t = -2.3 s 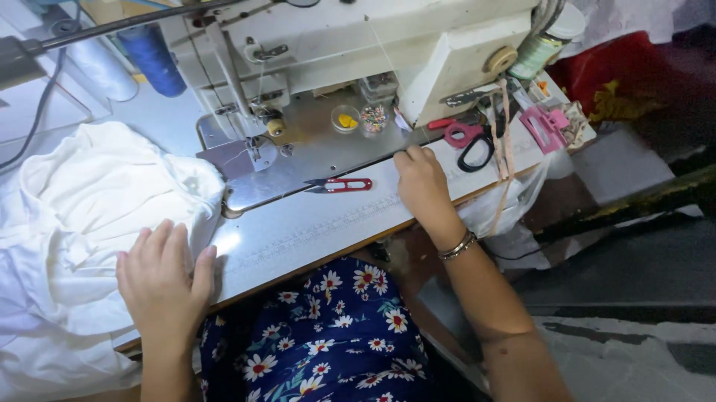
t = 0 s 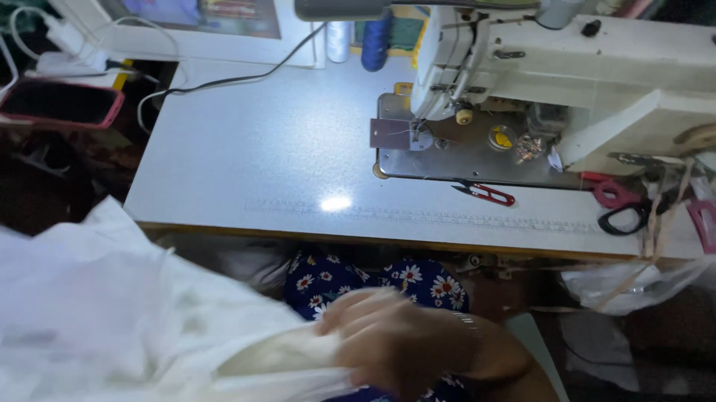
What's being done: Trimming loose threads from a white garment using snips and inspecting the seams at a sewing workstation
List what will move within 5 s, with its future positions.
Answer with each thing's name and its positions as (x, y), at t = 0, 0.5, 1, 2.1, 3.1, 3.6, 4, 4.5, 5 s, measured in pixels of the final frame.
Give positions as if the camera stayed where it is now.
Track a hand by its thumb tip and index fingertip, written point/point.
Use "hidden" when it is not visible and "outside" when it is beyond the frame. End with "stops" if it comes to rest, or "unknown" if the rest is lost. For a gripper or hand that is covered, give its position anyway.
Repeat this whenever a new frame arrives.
white trousers: (145, 329) (355, 207) (362, 205) (357, 204) stops
right hand: (343, 379)/(334, 374) (428, 241)/(434, 239) (407, 168)/(412, 144) (418, 140)/(414, 140) (397, 159)/(395, 157) (402, 155)/(405, 153) (396, 154)/(399, 147) (395, 146)/(397, 144) (402, 137)/(400, 145)

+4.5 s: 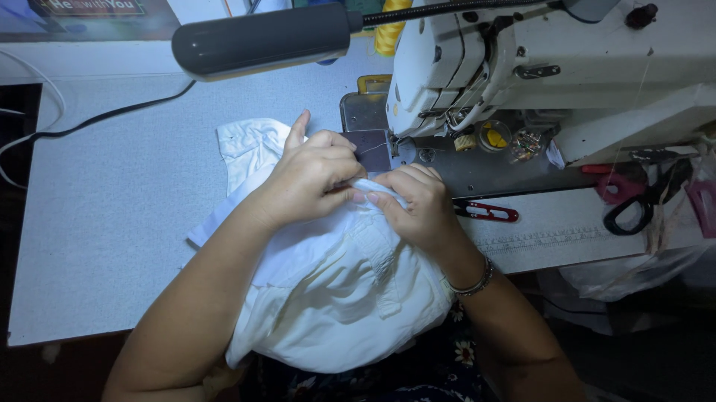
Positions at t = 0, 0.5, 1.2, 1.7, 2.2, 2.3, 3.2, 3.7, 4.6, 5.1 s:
white trousers: (330, 266) (334, 267) (331, 266) (332, 265) (332, 270) (331, 266) (334, 258) (331, 262) outside outside
left hand: (366, 195)/(359, 181) (366, 199)/(358, 185) (361, 193)/(359, 181) (349, 194)/(351, 178) (329, 167)/(314, 163) (321, 164)/(305, 176) (343, 183)/(331, 167) (315, 168)/(311, 158) outside (221, 355)/(195, 325)
right hand: (371, 189)/(372, 182) (379, 178)/(377, 185) (383, 179)/(380, 183) (560, 207)/(557, 216) (362, 190)/(364, 177) (364, 183)/(367, 175) (370, 179)/(367, 172) (383, 189)/(375, 165) outside/(312, 368) outside

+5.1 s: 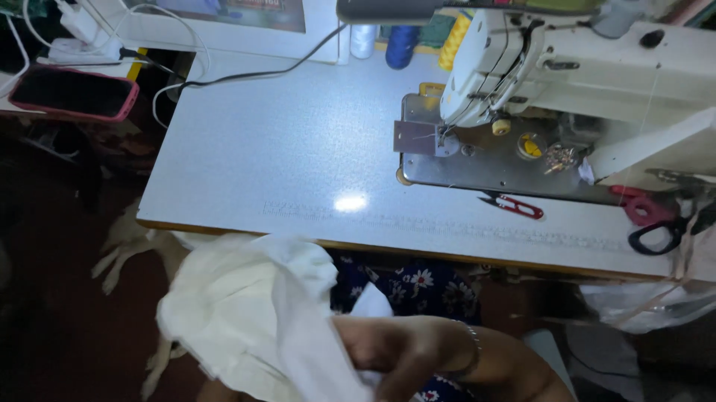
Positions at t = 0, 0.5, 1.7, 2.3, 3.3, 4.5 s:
white trousers: (263, 318) (260, 131) (274, 137) (281, 143) (281, 142) (274, 154)
right hand: (385, 395)/(316, 381) (441, 157)/(456, 136) (398, 148)/(396, 145) (410, 157)/(408, 142) (413, 152)/(419, 147) (414, 158)/(418, 143)

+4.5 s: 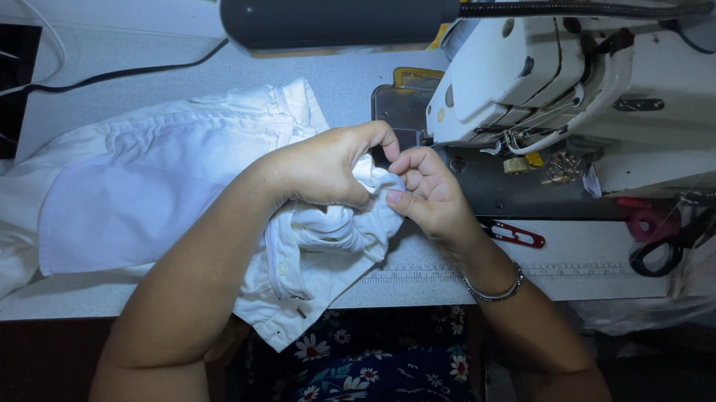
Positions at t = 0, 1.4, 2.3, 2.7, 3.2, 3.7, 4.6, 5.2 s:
white trousers: (190, 207) (183, 204) (179, 208) (205, 193) (221, 194) stops
left hand: (371, 208)/(394, 162) (367, 163)/(385, 134) (370, 149)/(368, 142) (398, 151)/(406, 140) (412, 159)/(415, 139) (416, 152)/(402, 127) (395, 140)/(419, 118) (415, 195)/(418, 142)
right hand: (392, 190)/(396, 166) (376, 215)/(373, 203) (398, 211)/(382, 190) (416, 223)/(389, 193) (449, 174)/(439, 161) (478, 151)/(490, 153) (425, 209)/(430, 196) (414, 212)/(421, 188)

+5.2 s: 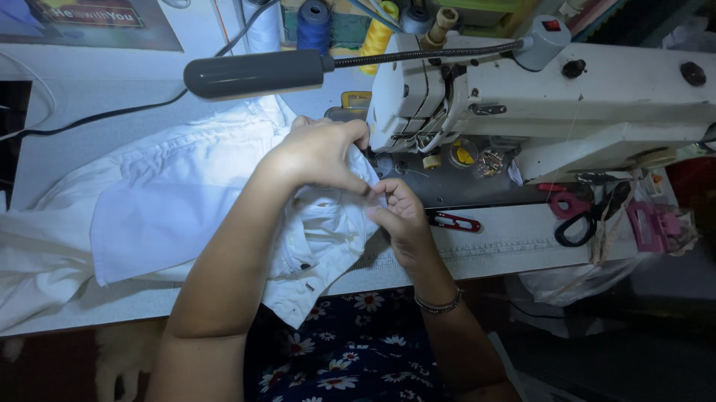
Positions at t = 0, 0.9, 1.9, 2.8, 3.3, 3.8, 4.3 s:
white trousers: (201, 212) (206, 211) (227, 198) (226, 192) (230, 195) (228, 200) (226, 199)
left hand: (362, 195)/(363, 153) (348, 152)/(359, 150) (374, 223)/(371, 188) (358, 173)/(365, 180) (392, 207)/(378, 187) (386, 208)/(373, 187) (387, 218)/(373, 180)
right hand: (366, 210)/(371, 190) (373, 216)/(364, 196) (401, 212)/(393, 190) (377, 192)/(380, 163) (400, 185)/(388, 182) (407, 201)/(389, 190) (403, 199)/(386, 185)

